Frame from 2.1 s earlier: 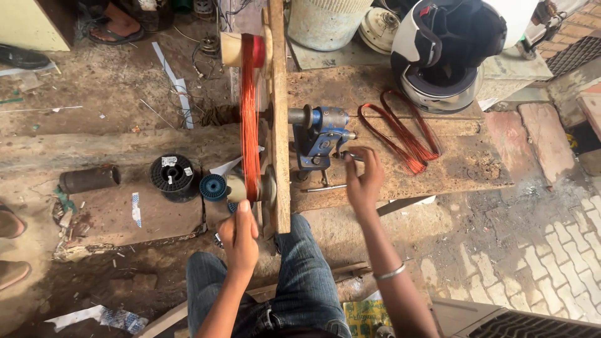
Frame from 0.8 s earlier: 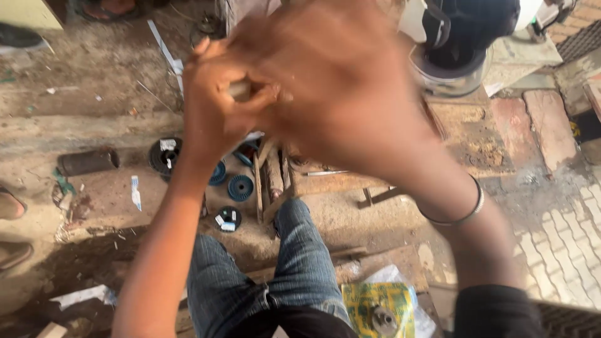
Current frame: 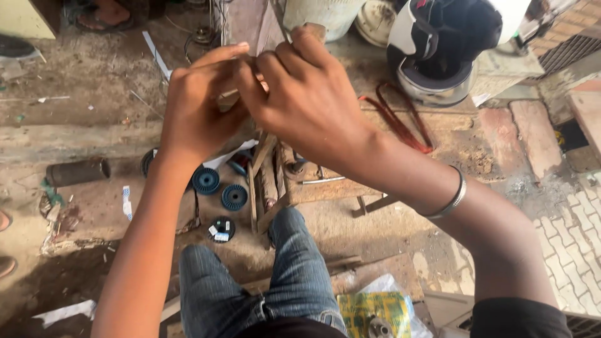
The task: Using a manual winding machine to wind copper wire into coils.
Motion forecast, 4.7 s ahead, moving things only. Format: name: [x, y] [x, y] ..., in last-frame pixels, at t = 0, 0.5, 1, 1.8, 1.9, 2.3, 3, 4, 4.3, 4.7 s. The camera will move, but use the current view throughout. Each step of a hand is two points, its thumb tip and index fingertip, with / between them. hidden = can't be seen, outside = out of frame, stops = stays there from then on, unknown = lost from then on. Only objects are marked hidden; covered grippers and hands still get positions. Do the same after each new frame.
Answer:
copper wire coil: hidden [245, 95] [246, 98] [259, 78] [261, 74] [270, 61] [257, 61] [231, 87] [184, 109] [259, 243]
wooden winding frame with bobbins: [264, 143] [260, 123] [260, 129] [302, 124] [298, 104] [299, 79] [292, 81] [291, 86] stops
left hand: [258, 82]/[257, 77] [229, 80]/[242, 75] [235, 76]/[244, 71] [290, 96]/[284, 122] [272, 64]/[264, 103] [247, 130]/[256, 109] [243, 82]/[249, 91] [259, 10]/[258, 35] [171, 41]/[182, 82] [257, 182]/[255, 194]
right hand: [268, 82]/[261, 60] [268, 64]/[266, 57] [265, 68]/[265, 57] [399, 159]/[376, 168] [369, 181]/[345, 208] [327, 184]/[340, 182] [327, 80]/[324, 82] [236, 131]/[224, 130] [234, 146]/[228, 149] [274, 188]/[270, 192]

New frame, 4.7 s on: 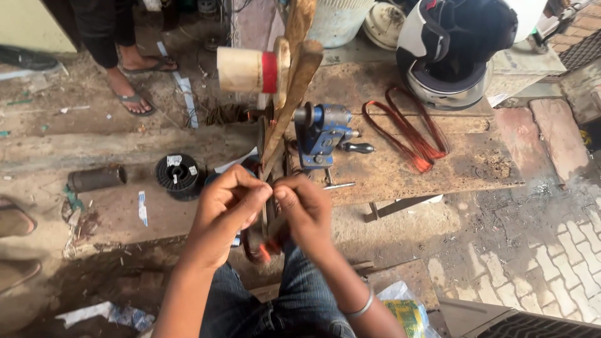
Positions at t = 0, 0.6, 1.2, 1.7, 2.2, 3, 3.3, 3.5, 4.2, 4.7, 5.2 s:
copper wire coil: [262, 246] [206, 207] [209, 195] [208, 207] [217, 188] [312, 198] [422, 128] [404, 128] stops
wooden winding frame with bobbins: [290, 89] [290, 89] [290, 89] [290, 89] [290, 89] [290, 89] [290, 89] [290, 89] [290, 89] [279, 111] [280, 114]
blue crank with black handle: [357, 147] [357, 147] [357, 147] [357, 147] [357, 147] [357, 147] [357, 147] [357, 147] [345, 145] [345, 147] [348, 158]
left hand: [259, 185]/[257, 197] [274, 205]/[268, 203] [277, 195]/[289, 182] [274, 198]/[281, 193] [271, 198]/[276, 196] [233, 175]/[239, 150] [370, 319]/[379, 300] [387, 274]/[386, 261] [266, 180]/[249, 181] [252, 222]/[262, 239] [252, 243]/[256, 261]
right hand: [276, 191]/[272, 196] [292, 199]/[285, 191] [302, 174]/[300, 179] [299, 185]/[302, 188] [291, 193]/[292, 209] [407, 215]/[402, 206] [449, 157]/[444, 158] [397, 221]/[398, 222] [343, 158]/[360, 138] [337, 165]/[346, 156] [348, 176]/[358, 173]

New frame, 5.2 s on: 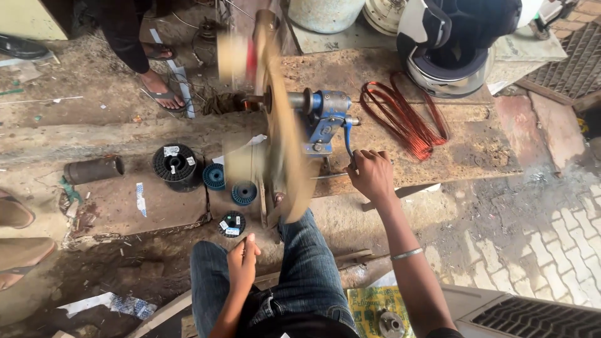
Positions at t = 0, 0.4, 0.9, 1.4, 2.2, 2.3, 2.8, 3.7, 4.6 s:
blue crank with black handle: [351, 152] [374, 159] [380, 119] [358, 86] [341, 139] [341, 143] [363, 158] [359, 84] [346, 148]
copper wire winding: [252, 141] [252, 105] [253, 121] [252, 93] [256, 100] [255, 100] [259, 104] [256, 111] [257, 98]
right hand: [348, 168]/[358, 165] [376, 150]/[378, 150] [388, 89]/[388, 88] [347, 87]/[369, 51] [336, 148]/[346, 134] [335, 154]/[348, 143] [373, 153]/[376, 154] [349, 85]/[370, 52] [341, 160]/[350, 152]

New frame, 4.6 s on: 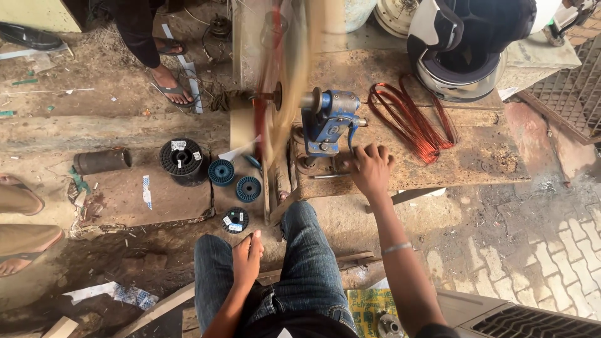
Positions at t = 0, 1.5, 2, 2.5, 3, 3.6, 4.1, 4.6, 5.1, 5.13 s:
blue crank with black handle: [351, 146] [357, 94] [348, 143] [373, 154] [377, 102] [357, 117] [349, 149] [374, 144] [375, 94] [373, 93]
right hand: [346, 160]/[355, 152] [362, 124]/[360, 82] [347, 158]/[351, 145] [384, 157]/[387, 154] [389, 82]/[391, 79] [354, 116]/[356, 95] [344, 161]/[354, 159] [382, 134]/[390, 140] [371, 75]/[388, 70] [367, 74]/[386, 68]

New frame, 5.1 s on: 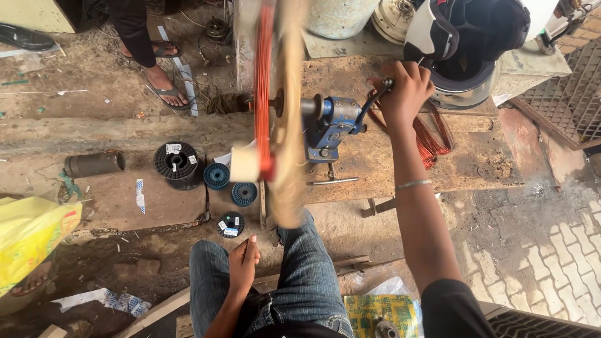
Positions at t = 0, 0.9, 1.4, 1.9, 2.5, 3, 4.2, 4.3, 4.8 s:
wooden winding frame with bobbins: [290, 105] [284, 102] [285, 101] [286, 89] [287, 121] [290, 105] [292, 107] [284, 114] [289, 107]
blue crank with black handle: [375, 96] [348, 145] [369, 156] [379, 107] [359, 119] [348, 147] [366, 96] [356, 99] [352, 134]
copper wire winding: [264, 99] [261, 95] [258, 89] [267, 80] [265, 121] [267, 105] [271, 107] [256, 113] [269, 106]
right hand: [369, 77]/[388, 71] [337, 158]/[349, 148] [378, 151]/[386, 160] [384, 76]/[396, 70] [357, 132]/[358, 89] [344, 162]/[353, 157] [365, 93]/[378, 58] [372, 100]/[360, 72] [337, 153]/[349, 143]

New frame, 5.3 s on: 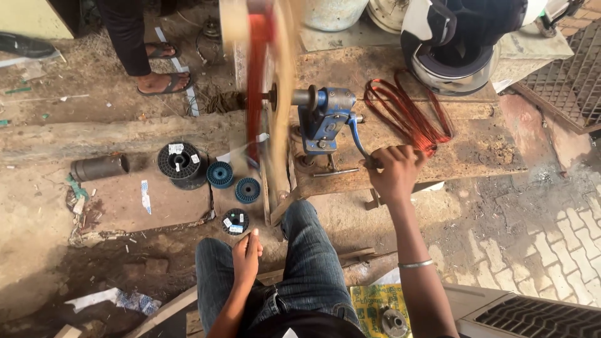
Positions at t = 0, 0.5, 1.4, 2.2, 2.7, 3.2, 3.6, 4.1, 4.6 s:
wooden winding frame with bobbins: [282, 96] [282, 99] [282, 108] [281, 103] [284, 112] [280, 87] [283, 105] [284, 95] [281, 111]
blue crank with black handle: [362, 150] [377, 107] [351, 130] [376, 128] [364, 84] [353, 120] [354, 149] [379, 121] [360, 83]
copper wire winding: [256, 86] [254, 87] [254, 108] [254, 93] [258, 110] [265, 85] [256, 103] [257, 85] [260, 118]
right hand: [363, 156]/[374, 157] [384, 88]/[385, 88] [338, 144]/[348, 131] [388, 113]/[393, 106] [366, 71]/[369, 52] [342, 130]/[349, 122] [354, 159]/[360, 159] [395, 99]/[394, 104] [360, 85]/[364, 53]

